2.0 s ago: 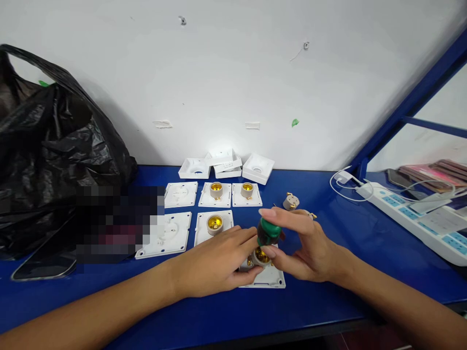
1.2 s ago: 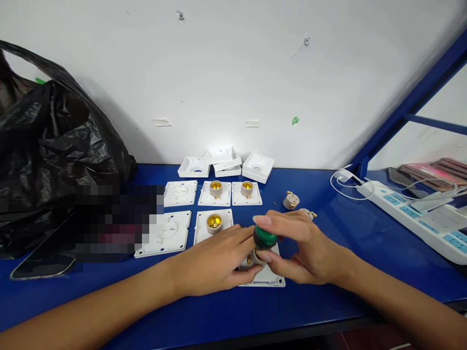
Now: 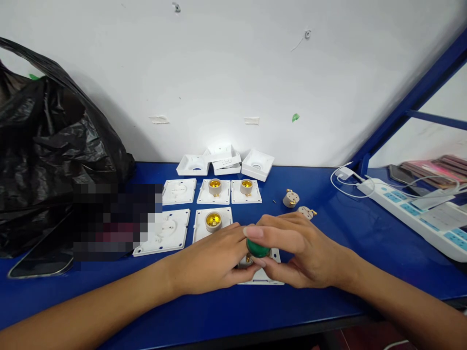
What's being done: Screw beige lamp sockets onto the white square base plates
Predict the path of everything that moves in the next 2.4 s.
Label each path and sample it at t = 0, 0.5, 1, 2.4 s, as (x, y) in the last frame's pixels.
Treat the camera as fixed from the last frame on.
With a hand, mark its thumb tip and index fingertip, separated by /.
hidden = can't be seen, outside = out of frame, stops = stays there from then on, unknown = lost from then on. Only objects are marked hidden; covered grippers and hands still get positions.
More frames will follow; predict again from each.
green and black screwdriver: (258, 247) (257, 249) (256, 250) (252, 261)
left hand: (257, 264)/(252, 264) (258, 266)/(258, 264) (261, 268)/(260, 266) (255, 270)/(266, 254)
right hand: (259, 254)/(239, 234) (259, 257)/(237, 232) (260, 259)/(233, 234) (259, 257)/(229, 257)

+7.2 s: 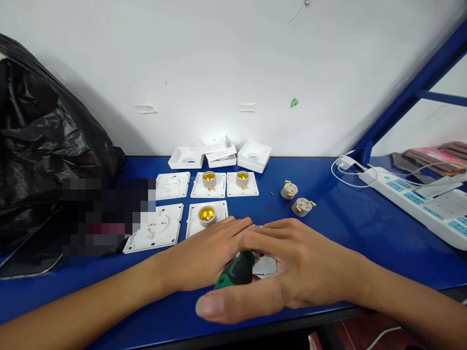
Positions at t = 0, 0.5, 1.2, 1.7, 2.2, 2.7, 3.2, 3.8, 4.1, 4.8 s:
green and black screwdriver: (237, 272) (236, 275) (228, 292) stops
right hand: (246, 270)/(211, 281) (240, 277)/(214, 287) (244, 285)/(221, 305) (240, 282)/(222, 294) (239, 292)/(190, 323) (238, 288)/(204, 308) (239, 285)/(193, 322) (236, 294)/(191, 322) (237, 297)/(189, 331) (236, 303)/(186, 336)

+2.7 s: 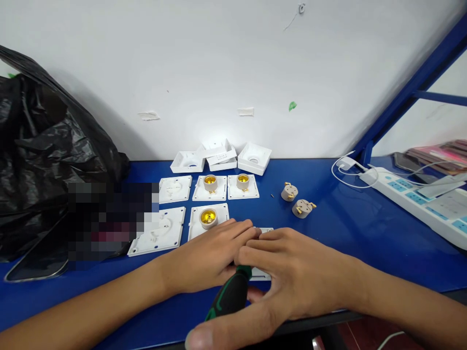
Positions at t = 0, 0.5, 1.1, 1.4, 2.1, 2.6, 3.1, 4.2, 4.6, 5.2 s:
green and black screwdriver: (233, 295) (234, 293) (233, 293) (234, 293) (232, 294) (231, 294) (226, 313) (276, 204) (262, 213) (265, 209)
left hand: (244, 266)/(259, 252) (243, 267)/(260, 251) (246, 266)/(260, 253) (246, 268)/(260, 253) (243, 267)/(261, 250) (243, 266)/(257, 258) (242, 256)/(260, 251) (258, 264)/(262, 245) stops
right hand: (239, 289)/(206, 309) (240, 287)/(196, 322) (237, 296)/(194, 323) (238, 298)/(191, 331) (236, 304)/(189, 336) (241, 298)/(183, 341) (239, 282)/(206, 290) (269, 230)/(294, 172) (257, 234)/(278, 194) (255, 231)/(277, 194)

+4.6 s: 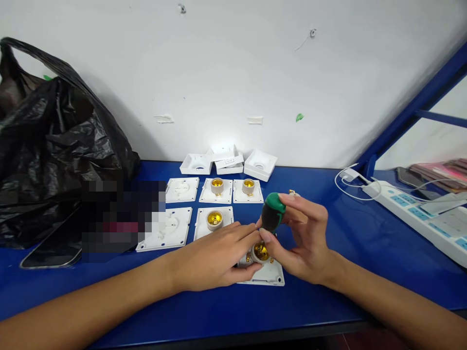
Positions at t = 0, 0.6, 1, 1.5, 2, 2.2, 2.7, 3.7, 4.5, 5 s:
green and black screwdriver: (271, 216) (273, 213) (280, 214) (276, 211) (275, 214) (275, 211) (280, 212) (281, 208) (277, 210) (274, 210)
white square base plate: (264, 265) (264, 265) (264, 265) (264, 265) (264, 265) (264, 265) (264, 265) (258, 253) (256, 252) (259, 255)
left hand: (261, 264)/(263, 254) (261, 266)/(262, 255) (259, 265)/(261, 253) (260, 267)/(261, 254) (262, 266)/(266, 248) (262, 268)/(265, 250) (259, 269)/(264, 251) (253, 262)/(254, 249) (251, 264)/(250, 261) (253, 267)/(249, 263)
right hand: (263, 237)/(289, 199) (261, 234)/(288, 199) (264, 234)/(294, 205) (264, 228)/(285, 195) (266, 233)/(296, 203) (266, 231)/(292, 202) (263, 226)/(286, 194) (276, 224)/(287, 187) unknown

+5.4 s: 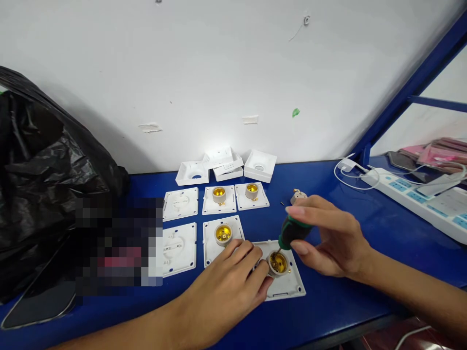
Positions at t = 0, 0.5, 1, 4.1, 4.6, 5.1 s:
green and black screwdriver: (293, 230) (305, 213) (295, 170) (312, 233) stops
white square base plate: (278, 271) (280, 274) (284, 286) (275, 270) stops
beige lamp socket with brass insert: (278, 264) (280, 267) (286, 278) (275, 264) stops
left hand: (273, 276)/(267, 273) (277, 283)/(271, 281) (286, 318)/(267, 317) (276, 287)/(273, 276) stops
right hand: (287, 240)/(283, 210) (309, 215)/(313, 185) (288, 171)/(289, 153) (306, 234)/(331, 204) (304, 237)/(323, 202) (295, 236)/(318, 201)

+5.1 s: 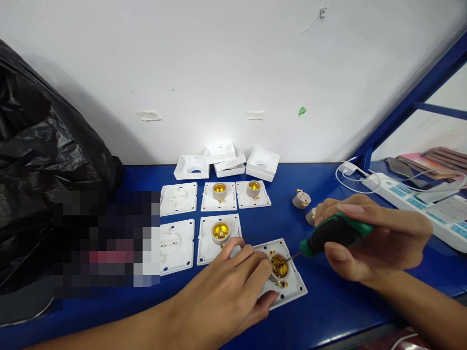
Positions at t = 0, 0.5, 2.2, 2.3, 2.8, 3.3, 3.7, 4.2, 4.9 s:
green and black screwdriver: (328, 235) (325, 236) (320, 237) (321, 230) (318, 240) (284, 203) (287, 210) stops
white square base plate: (277, 274) (277, 274) (278, 273) (280, 276) (272, 264) (264, 249) stops
beige lamp socket with brass insert: (278, 267) (278, 268) (278, 268) (281, 269) (271, 256) (263, 240) stops
left hand: (276, 292)/(276, 279) (274, 293)/(274, 279) (275, 295)/(274, 281) (276, 301)/(279, 280) (274, 292)/(267, 294) (267, 268)/(260, 275) (260, 271)/(263, 264) (263, 269)/(263, 269) (263, 271)/(261, 276)
right hand: (304, 237)/(339, 200) (311, 243)/(332, 215) (290, 243)/(309, 212) (293, 240)/(312, 206) (300, 256)/(304, 225) (275, 209)/(267, 178) (282, 221)/(289, 188) (282, 218)/(293, 180) (277, 222)/(284, 184)

